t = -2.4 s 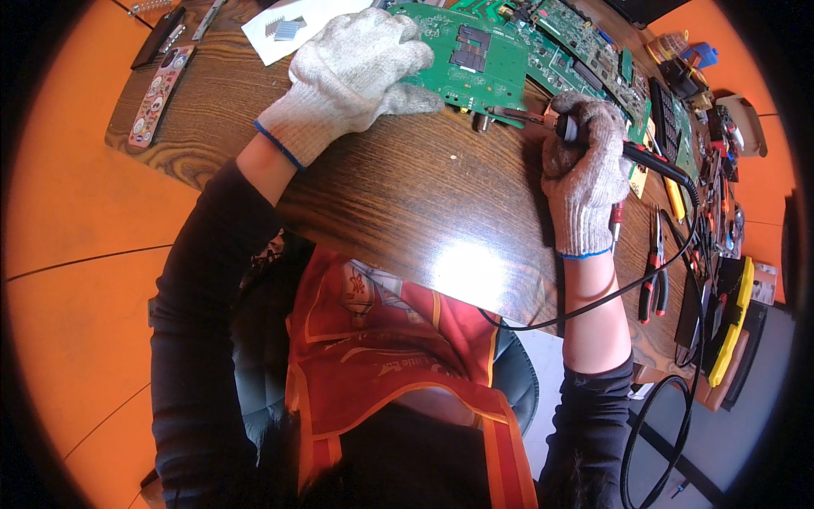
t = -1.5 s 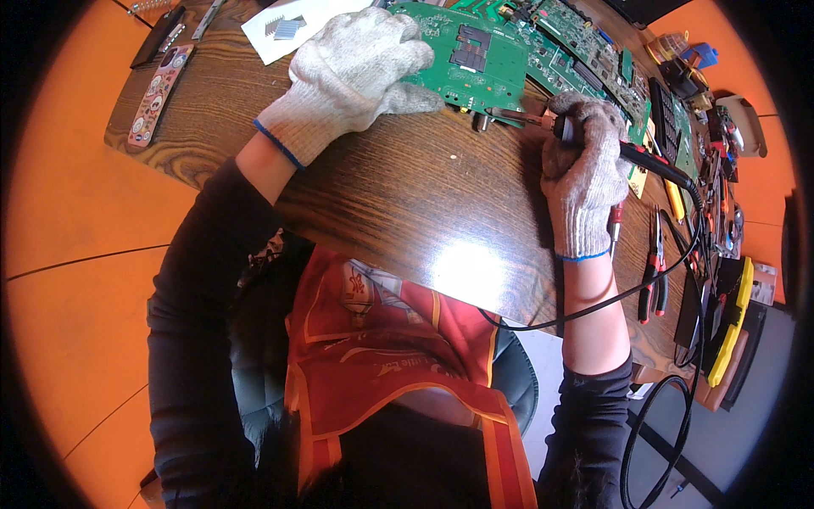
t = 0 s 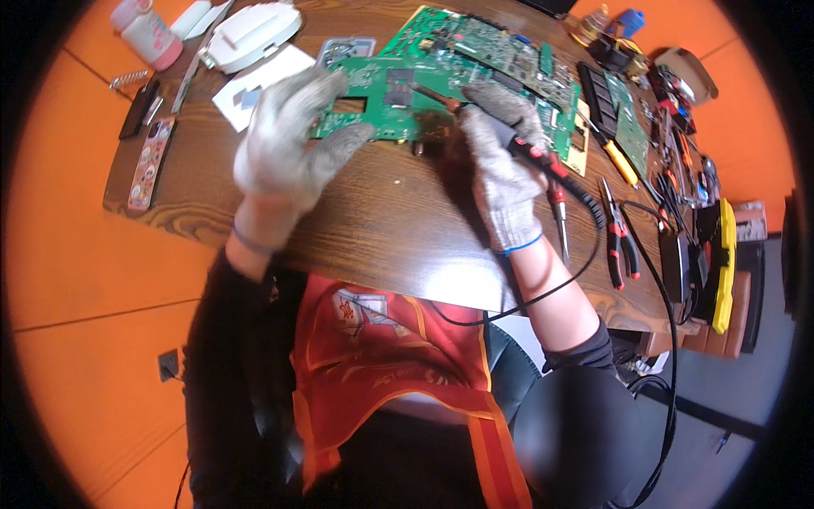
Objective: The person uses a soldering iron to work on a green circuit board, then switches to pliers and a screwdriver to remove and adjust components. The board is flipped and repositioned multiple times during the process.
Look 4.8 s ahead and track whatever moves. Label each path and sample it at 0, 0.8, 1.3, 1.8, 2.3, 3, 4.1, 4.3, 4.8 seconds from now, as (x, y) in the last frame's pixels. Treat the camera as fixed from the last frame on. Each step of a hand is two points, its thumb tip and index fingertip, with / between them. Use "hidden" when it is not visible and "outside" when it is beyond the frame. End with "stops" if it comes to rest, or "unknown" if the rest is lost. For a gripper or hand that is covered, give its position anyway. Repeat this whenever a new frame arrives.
corded soldering iron: (505, 134) (496, 171) (493, 174) (550, 150) (543, 163) (539, 164) (559, 157) (562, 155) (515, 112)
left hand: (381, 134)/(356, 78) (457, 266)/(493, 223) (490, 245)/(497, 226) (371, 137)/(371, 109) (366, 152)/(367, 103) (363, 104)/(365, 94) (371, 149)/(376, 89) (370, 146)/(373, 95) (377, 138)/(366, 105)
right hand: (464, 112)/(472, 95) (460, 149)/(483, 116) (454, 144)/(475, 120) (522, 122)/(524, 99) (527, 154)/(525, 137) (510, 164)/(511, 148) (545, 147)/(565, 130) (561, 140)/(569, 125) (480, 96)/(490, 89)

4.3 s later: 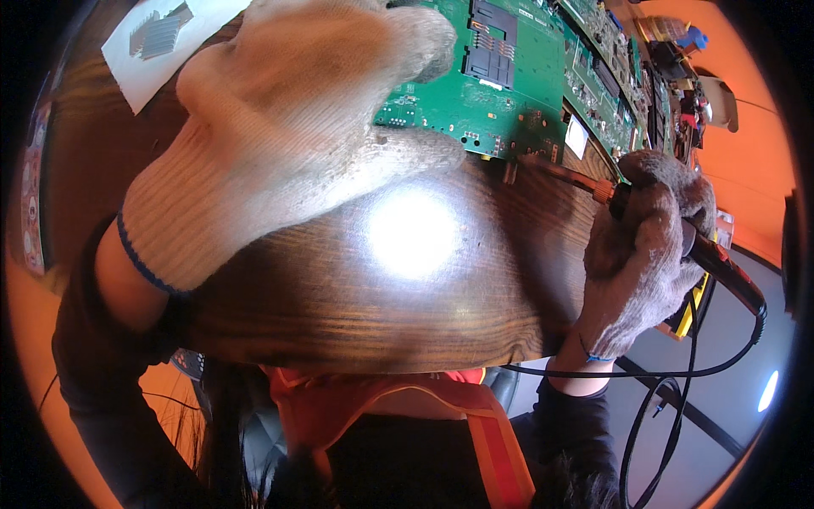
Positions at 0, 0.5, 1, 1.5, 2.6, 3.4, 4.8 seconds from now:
green circuit board with card slot: (458, 70) (462, 57) (464, 50) (466, 47) (462, 51) (463, 52) (456, 53)
corded soldering iron: (655, 221) (665, 192) (675, 168) (676, 172) (688, 193) (680, 177) (666, 187)
left hand: (400, 127)/(445, 45) (425, 122)/(410, 53) (429, 118)/(408, 53) (434, 119)/(413, 51) (417, 116)/(409, 52) (431, 121)/(411, 44) (404, 116)/(397, 44)
right hand: (672, 222)/(665, 179) (628, 134)/(643, 131) (630, 119)/(632, 110) (629, 121)/(636, 113) (682, 163)/(685, 145) (641, 126)/(646, 115) (648, 134)/(652, 127)

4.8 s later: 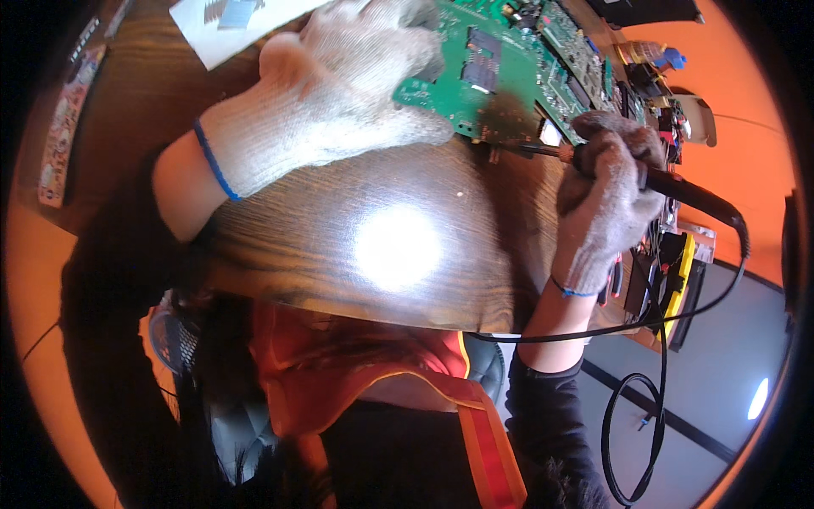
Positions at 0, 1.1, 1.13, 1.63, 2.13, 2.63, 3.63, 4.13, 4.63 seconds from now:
corded soldering iron: (626, 171) (103, 48) hidden (74, 73) hidden hidden outside outside outside
left hand: (414, 116)/(413, 58) (152, 180)/(175, 146) (71, 177)/(97, 141) (88, 154)/(110, 143) unknown
right hand: (608, 130)/(612, 125) (507, 143)/(558, 91) (504, 142)/(553, 89) (465, 146)/(494, 77) (462, 147)/(493, 74) (468, 146)/(491, 73) (459, 148)/(470, 76) (529, 120)/(572, 64) (606, 102)/(619, 83)

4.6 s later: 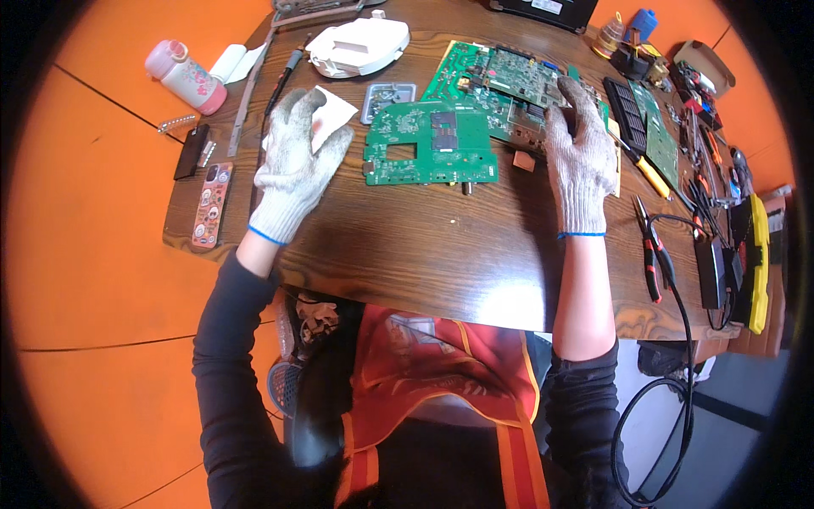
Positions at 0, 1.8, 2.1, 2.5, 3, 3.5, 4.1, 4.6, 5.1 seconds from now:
green circuit board with card slot: (427, 144) (463, 223) (486, 236) (511, 286) (514, 279) (466, 226) (476, 253) (478, 242) (490, 248)
red and black needle-nose pliers: (653, 249) (653, 249) (653, 249) (653, 249) (646, 266) (644, 278) (644, 277) (628, 311) (571, 404)
left hand: (352, 131)/(323, 95) (453, 268)/(454, 234) (460, 317)/(478, 276) (437, 337)/(464, 284) (476, 352)/(475, 297) (435, 288)/(416, 273) (422, 291)/(418, 288) (424, 284)/(415, 262) (438, 285)/(429, 277)
right hand: (555, 108)/(564, 84) (632, 243)/(663, 230) (640, 240)/(662, 230) (644, 250)/(662, 230) (641, 261)/(659, 247) (637, 263)/(653, 261) (640, 263)/(652, 264) (624, 287)/(640, 280) (580, 312)/(610, 307)

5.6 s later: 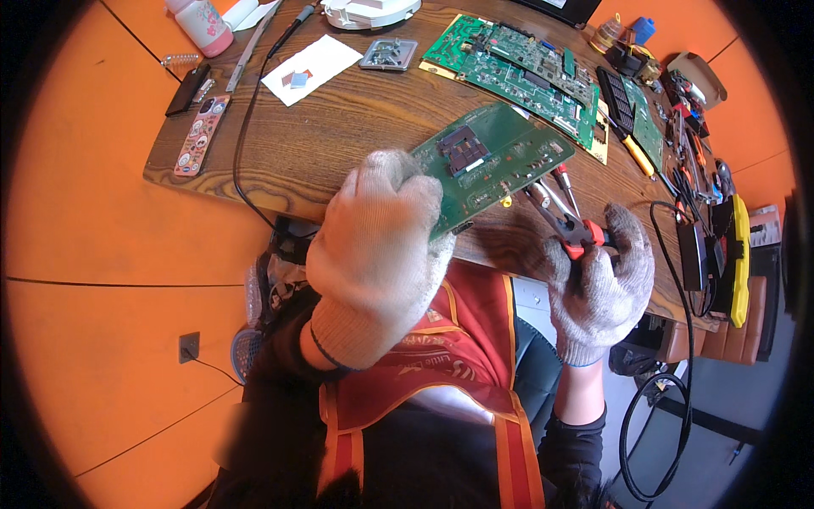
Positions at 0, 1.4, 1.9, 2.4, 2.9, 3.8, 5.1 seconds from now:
green circuit board with card slot: (481, 163) (486, 129) (488, 148) (531, 182) (558, 206) (577, 175) (550, 197)
red and black needle-nose pliers: (579, 235) (562, 256) (565, 265) (555, 333) (574, 320) (615, 286) (607, 278)
left hand: (430, 221)/(427, 192) (456, 167)/(448, 152) (463, 197)/(472, 169) (462, 245)/(463, 204) (455, 246)/(470, 225) (481, 202)/(497, 175) (451, 237)/(486, 194)
right hand: (548, 247)/(589, 252) (534, 270)/(547, 272) (603, 287)/(574, 247) (584, 298)/(563, 261) (574, 290)/(561, 271) (622, 291)/(600, 254) (591, 295)/(577, 256)

